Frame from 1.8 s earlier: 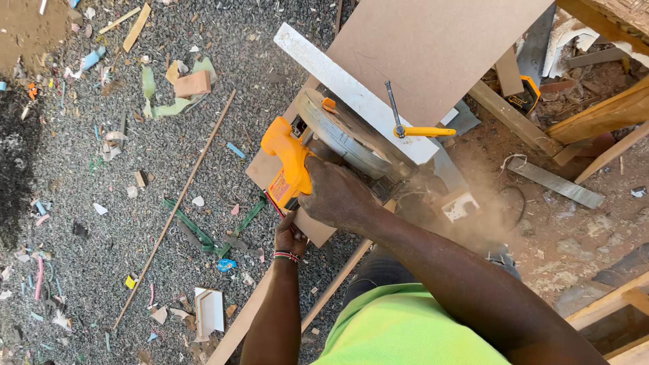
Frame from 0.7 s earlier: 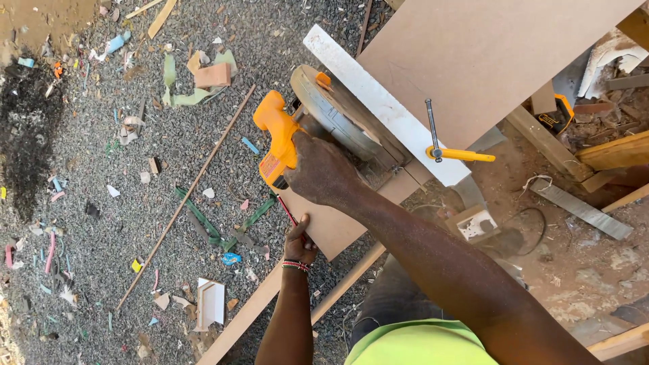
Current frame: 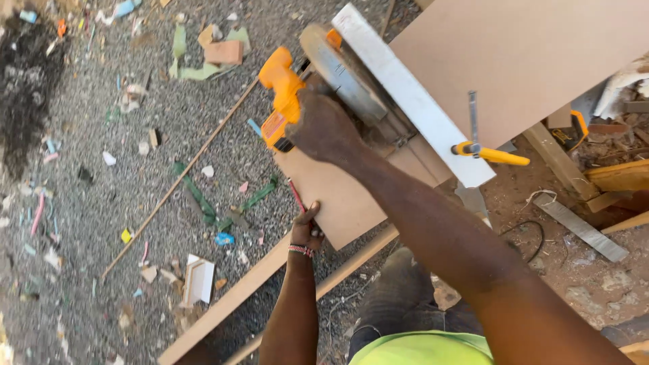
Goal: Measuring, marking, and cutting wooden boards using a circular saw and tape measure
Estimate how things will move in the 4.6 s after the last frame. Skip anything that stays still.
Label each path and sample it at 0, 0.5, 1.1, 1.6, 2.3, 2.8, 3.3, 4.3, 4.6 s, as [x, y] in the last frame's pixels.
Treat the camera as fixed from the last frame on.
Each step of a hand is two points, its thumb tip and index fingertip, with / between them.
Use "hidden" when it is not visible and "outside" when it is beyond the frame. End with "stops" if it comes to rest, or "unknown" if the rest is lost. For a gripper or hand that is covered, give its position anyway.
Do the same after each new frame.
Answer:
orange circular saw: [312, 89] [307, 144] [440, 236] [480, 246] [468, 258] [463, 183] [465, 187] [459, 185] [459, 185]
small square MDF board: [335, 193] [332, 221] [330, 246] [345, 233] [341, 227] [373, 204] [380, 181] stops
red pencil: [297, 197] [298, 245] [317, 265] [334, 250] [337, 235] [384, 215] [400, 187] [386, 183] [384, 185]
left hand: [318, 205]/[318, 209] [316, 243]/[315, 254] [333, 263]/[333, 269] [346, 272]/[346, 255] [344, 240]/[342, 253] [385, 218]/[385, 222] [398, 189]/[397, 199] [387, 189]/[387, 197] [385, 190]/[387, 198]
right hand: [287, 117]/[297, 106] [287, 177]/[301, 182] [430, 249]/[447, 232] [475, 266]/[490, 254] [475, 279]/[479, 265] [469, 199]/[472, 186] [470, 211]/[475, 197] [382, 188]/[385, 184] [396, 189]/[400, 186]

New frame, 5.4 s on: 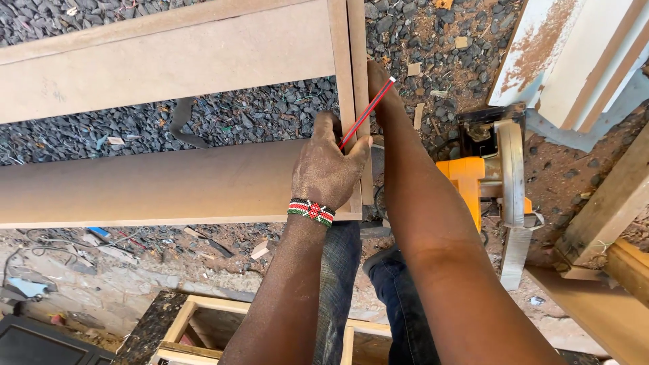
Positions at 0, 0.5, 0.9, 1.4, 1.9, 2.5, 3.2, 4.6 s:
small square MDF board: [360, 96] [362, 95] [357, 97] [358, 98] [379, 117] [264, 129] [259, 124] [253, 117]
red pencil: [367, 113] [369, 113] [370, 115] [371, 118] [385, 147] [179, 139] [171, 128] [172, 125]
left hand: [369, 140]/[344, 130] [369, 143]/[342, 129] [368, 145]/[339, 138] [369, 147]/[340, 142] [378, 175]/[360, 139] [194, 161]/[197, 148] [185, 146]/[184, 134] [221, 187]/[185, 127]
right hand: [377, 85]/[382, 91] [368, 50]/[370, 62] [370, 57]/[369, 75] [373, 57]/[370, 79] [388, 77]/[372, 84] [301, 170]/[355, 123] [323, 179]/[351, 120] [339, 148]/[351, 161]

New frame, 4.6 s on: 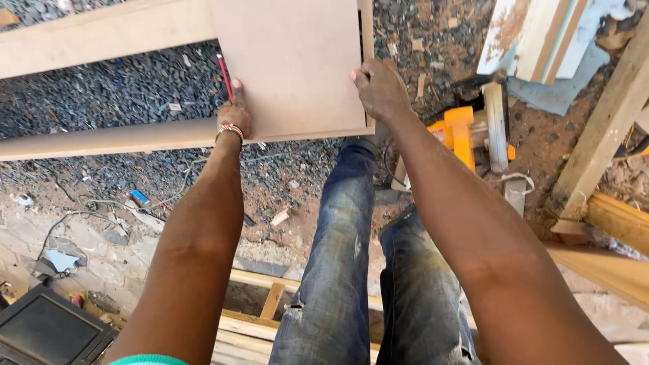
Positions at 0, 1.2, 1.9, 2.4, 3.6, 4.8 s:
small square MDF board: [291, 63] [306, 69] [300, 62] [299, 64] [296, 80] [236, 212]
red pencil: [226, 79] [244, 99] [236, 95] [235, 95] [230, 97] [176, 187]
left hand: [256, 137]/[236, 81] [257, 126]/[258, 110] [241, 84]/[255, 115] [238, 85]/[255, 117] [249, 127]/[243, 117] [170, 202]/[194, 192]
right hand: [354, 71]/[362, 83] [339, 46]/[367, 74] [336, 38]/[361, 78] [341, 45]/[362, 81] [394, 189]/[397, 196] [233, 291]/[265, 237]

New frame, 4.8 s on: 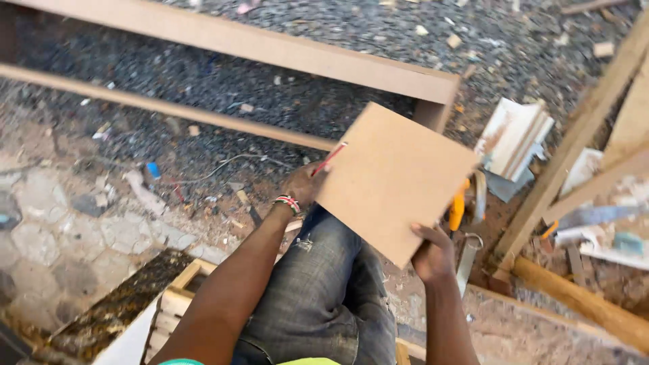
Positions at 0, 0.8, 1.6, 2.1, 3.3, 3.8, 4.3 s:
small square MDF board: [396, 182] [111, 168] outside outside outside outside outside
red pencil: [328, 159] [77, 196] outside outside outside outside outside
left hand: [329, 167]/[329, 168] [76, 200]/[99, 207] outside outside outside outside outside
right hand: [411, 221]/[416, 200] [82, 184]/[118, 165] outside outside outside outside outside

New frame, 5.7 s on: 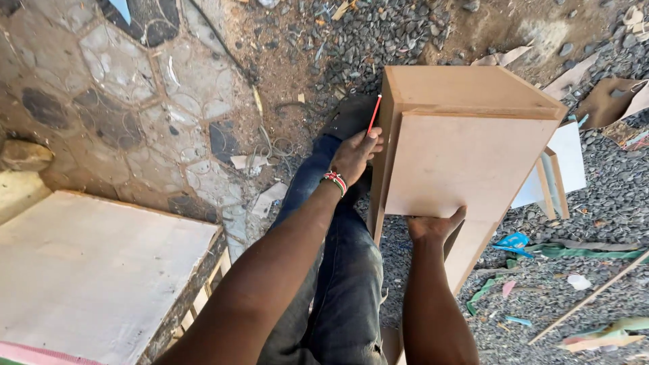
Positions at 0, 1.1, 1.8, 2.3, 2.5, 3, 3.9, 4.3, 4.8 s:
small square MDF board: [461, 164] [459, 159] [447, 156] [467, 159] [470, 159] [465, 153] [480, 161] stops
red pencil: [374, 115] [420, 106] [388, 100] [413, 104] [412, 105] [414, 121] [419, 145] stops
left hand: [376, 132]/[381, 129] [437, 128]/[400, 126] [403, 113]/[366, 108] [427, 115]/[394, 117] [424, 114]/[388, 119] [418, 132]/[399, 125] [410, 165]/[408, 137] [410, 168]/[410, 139] [410, 170]/[410, 140]
right hand: [468, 199]/[438, 190] [501, 146]/[480, 170] [499, 123]/[482, 162] [516, 120]/[498, 162] [516, 119]/[501, 163] [532, 117]/[513, 165] [536, 129]/[551, 145] [538, 130]/[559, 143] [538, 130]/[557, 142]

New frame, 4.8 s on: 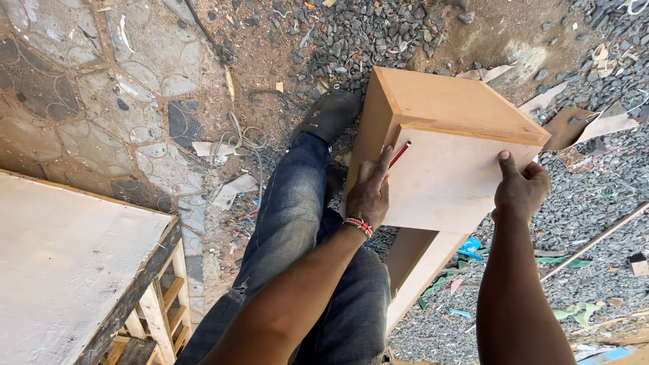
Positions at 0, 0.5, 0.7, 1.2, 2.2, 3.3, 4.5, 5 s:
small square MDF board: [452, 179] [448, 180] [447, 181] [432, 181] [464, 188] [440, 172] [427, 187] [427, 187]
red pencil: [399, 156] [395, 156] [394, 157] [380, 160] [386, 166] [360, 136] [343, 251] outside
left hand: [385, 179]/[388, 149] [381, 178]/[386, 148] [381, 178]/[385, 149] [376, 178]/[376, 149] [406, 184]/[372, 146] [368, 153]/[362, 134] [335, 265]/[324, 264] outside
right hand: [505, 152]/[519, 164] [502, 152]/[520, 168] [503, 154]/[521, 170] [501, 150]/[485, 174] [481, 148]/[473, 168] [466, 223]/[466, 223] [349, 302]/[338, 289] outside

